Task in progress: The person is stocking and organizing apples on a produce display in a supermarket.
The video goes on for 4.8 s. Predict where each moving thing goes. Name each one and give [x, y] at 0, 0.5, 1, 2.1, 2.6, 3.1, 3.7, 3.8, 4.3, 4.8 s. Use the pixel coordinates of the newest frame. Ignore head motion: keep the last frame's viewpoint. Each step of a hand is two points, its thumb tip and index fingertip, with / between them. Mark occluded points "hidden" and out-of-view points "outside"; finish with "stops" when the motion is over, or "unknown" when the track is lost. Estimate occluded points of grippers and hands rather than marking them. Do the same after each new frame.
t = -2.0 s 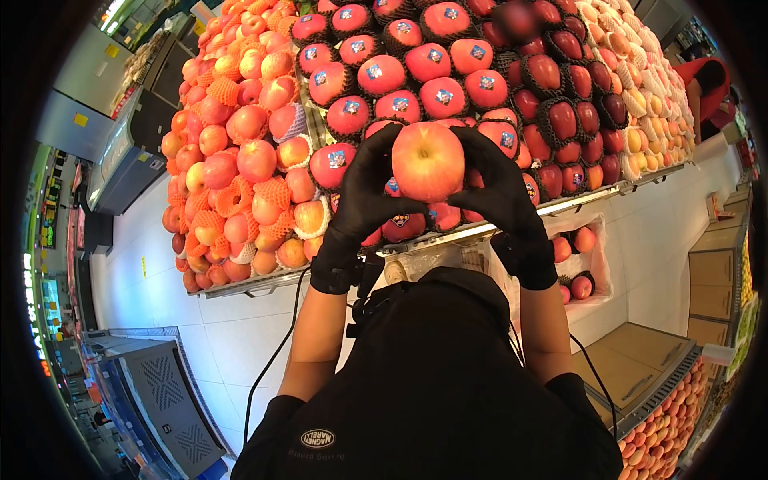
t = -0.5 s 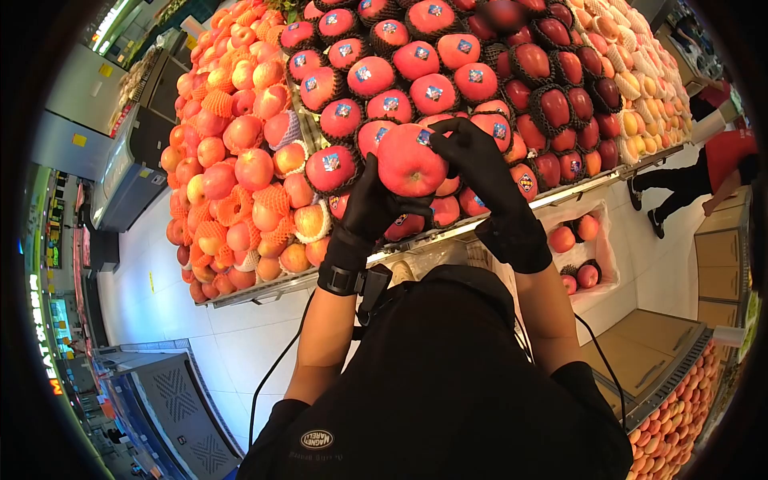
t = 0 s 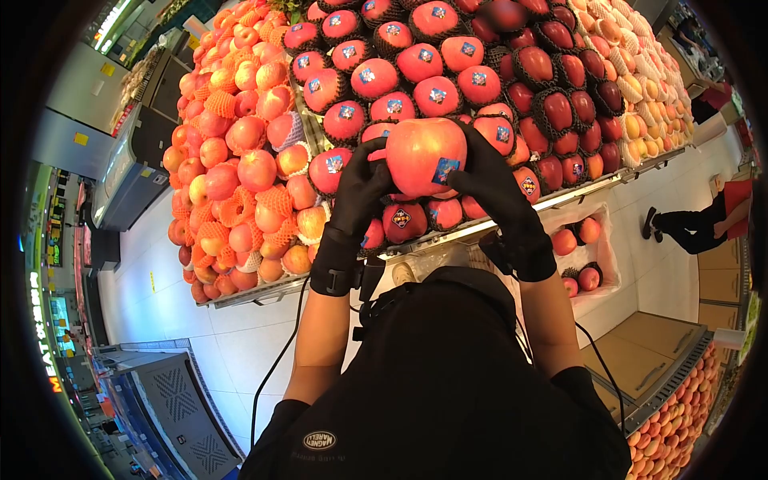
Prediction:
large red apple with blue sticker: [426, 156] [425, 166] [437, 171] [496, 199] [510, 217] [529, 230] [521, 234] [521, 232] [521, 230] [511, 224]
red apple: [570, 287] [570, 287] [570, 287] [570, 287] [570, 287] [570, 287] hidden hidden hidden [533, 279]
left hand: [392, 165]/[390, 141] [443, 212]/[413, 129] [454, 211]/[424, 136] [504, 235]/[490, 171] [511, 247]/[505, 188] [527, 261]/[526, 201] [519, 264]/[519, 205] [521, 264]/[518, 204] [521, 259]/[518, 202] [509, 249]/[507, 193]
right hand: [438, 174]/[441, 126] [430, 194]/[439, 134] [444, 196]/[452, 140] [540, 229]/[540, 238] [544, 265]/[544, 263] [558, 278]/[564, 277] [565, 277]/[571, 274] [568, 276]/[573, 273] [552, 283]/[560, 277] [535, 269]/[546, 272]

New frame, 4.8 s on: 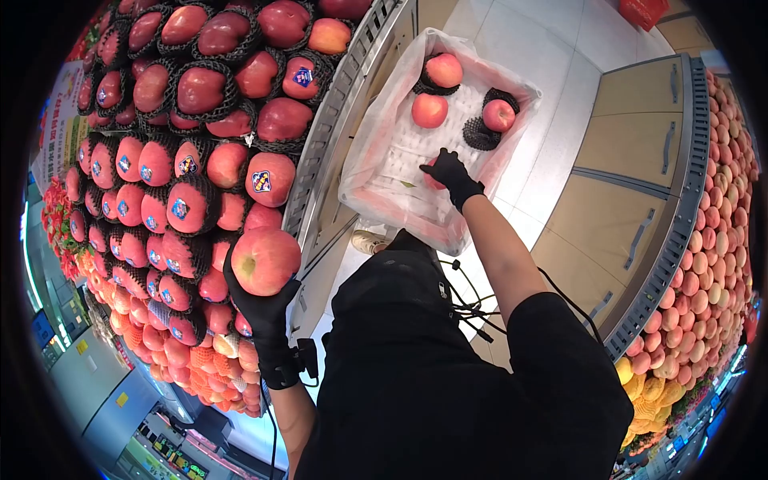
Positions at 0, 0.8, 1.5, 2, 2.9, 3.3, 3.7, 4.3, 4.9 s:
large red apple with blue sticker: [265, 260] [258, 264] [231, 289] [202, 329] [179, 365] [161, 362] [138, 354] [147, 352] [146, 362]
black foam net sleeve: [480, 134] [472, 138] [429, 120] [320, 129] [150, 299] [121, 307] [117, 341] [118, 344] [128, 329]
left hand: [290, 279]/[230, 248] [279, 284]/[223, 254] [257, 299]/[203, 280] [224, 337]/[183, 324] [195, 376]/[174, 358] [173, 371]/[156, 354] [145, 366]/[137, 342] [160, 370]/[141, 339] [156, 375]/[141, 350]
right hand: [422, 169]/[441, 156] [444, 151]/[456, 146] [446, 118]/[443, 107] [320, 116]/[327, 95] [143, 286]/[133, 275] [125, 287]/[119, 285] [135, 328]/[126, 320] [137, 332]/[119, 319] [129, 307]/[122, 298]

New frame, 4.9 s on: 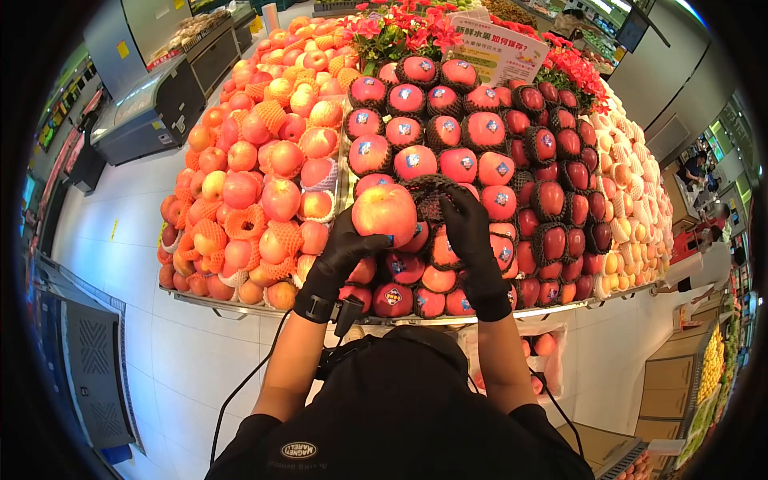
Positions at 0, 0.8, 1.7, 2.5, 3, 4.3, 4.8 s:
large red apple with blue sticker: [384, 215] [403, 202] [455, 192] [448, 192] [426, 196] [417, 202] [411, 205]
black foam net sleeve: [428, 198] [435, 208] [414, 199] [431, 176] [412, 182] [400, 185] [413, 220]
left hand: [391, 242]/[385, 202] [404, 211]/[406, 202] [403, 216]/[411, 181] [422, 226]/[431, 183] [405, 199]/[412, 192] [415, 225]/[395, 181] [409, 224]/[401, 199]
right hand: [443, 201]/[443, 187] [412, 230]/[419, 188] [468, 194]/[449, 184] [427, 207]/[447, 177] [413, 215]/[425, 182] [452, 193]/[450, 190] [451, 190]/[449, 188]

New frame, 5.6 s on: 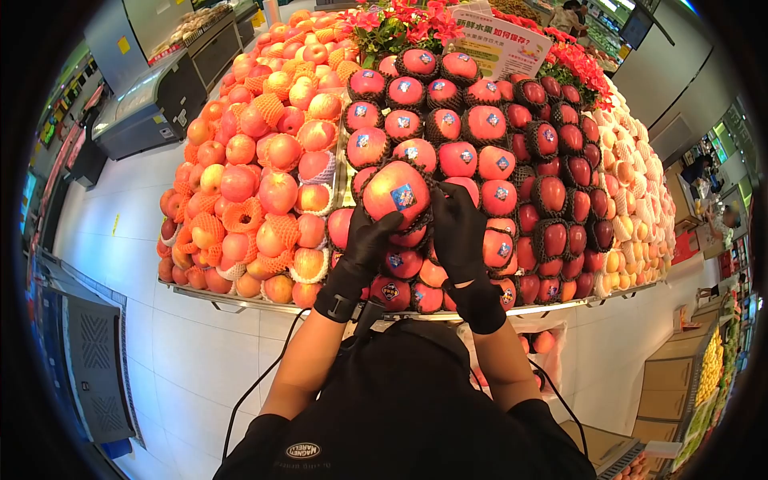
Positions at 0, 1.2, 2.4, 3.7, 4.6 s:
large red apple with blue sticker: [396, 194] [400, 210] [404, 212] [392, 208] [438, 176]
black foam net sleeve: [414, 206] [393, 201] [404, 215] [393, 218] [451, 180]
left hand: [399, 214]/[395, 188] [404, 238]/[390, 181] [392, 221]/[389, 189] [369, 198]/[391, 198] [334, 183]/[370, 188]
right hand: [435, 196]/[438, 189] [426, 183]/[426, 179] [441, 204]/[425, 189] [420, 209]/[414, 193] [405, 212]/[434, 170]

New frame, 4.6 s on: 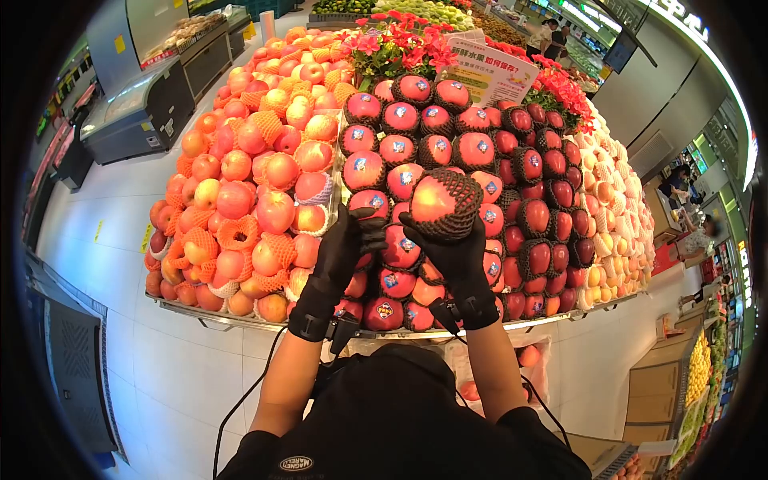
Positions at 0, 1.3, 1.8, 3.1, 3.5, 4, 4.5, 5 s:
large red apple with blue sticker: [442, 202] [440, 254] [460, 207] [398, 202] stops
black foam net sleeve: [454, 205] [426, 252] [446, 209] [394, 204] stops
left hand: [341, 206]/[373, 211] [414, 244]/[421, 232] [321, 220]/[333, 214] [308, 220]/[322, 218] [315, 221]/[328, 220] [308, 219]/[321, 218] [290, 210]/[296, 235] [329, 234]/[328, 269]
right hand: [411, 235]/[437, 196] [433, 282]/[455, 224] [450, 231]/[467, 183] [439, 205]/[438, 187] [446, 228]/[445, 212] [452, 245]/[452, 236] [479, 296]/[478, 296] [509, 313]/[507, 327]

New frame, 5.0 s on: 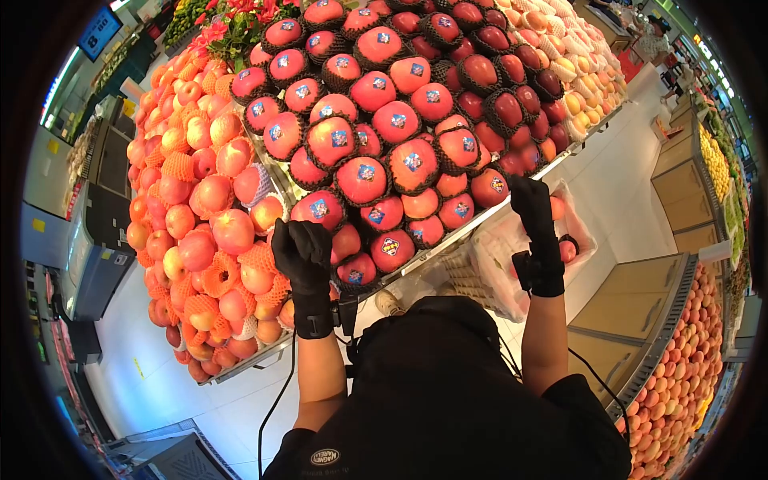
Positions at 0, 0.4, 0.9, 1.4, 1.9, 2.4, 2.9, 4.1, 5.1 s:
red apple: [521, 268] [521, 268] [521, 268] [521, 268] [521, 268] [521, 268] [519, 265] [544, 208] [454, 192]
left hand: [277, 220]/[299, 253] [372, 198]/[393, 225] [437, 201]/[451, 229] [488, 206]/[497, 227] [496, 227]/[499, 233] [492, 228]/[495, 236] [475, 234]/[478, 241] [498, 226]/[498, 223] [452, 219]/[424, 185]
right hand: [509, 180]/[517, 195] [548, 199]/[551, 217] [565, 223]/[561, 238] [553, 269]/[550, 264] [544, 279]/[542, 280] [519, 271]/[536, 257] [512, 272]/[530, 259] [549, 215]/[552, 194] [464, 221]/[463, 176]

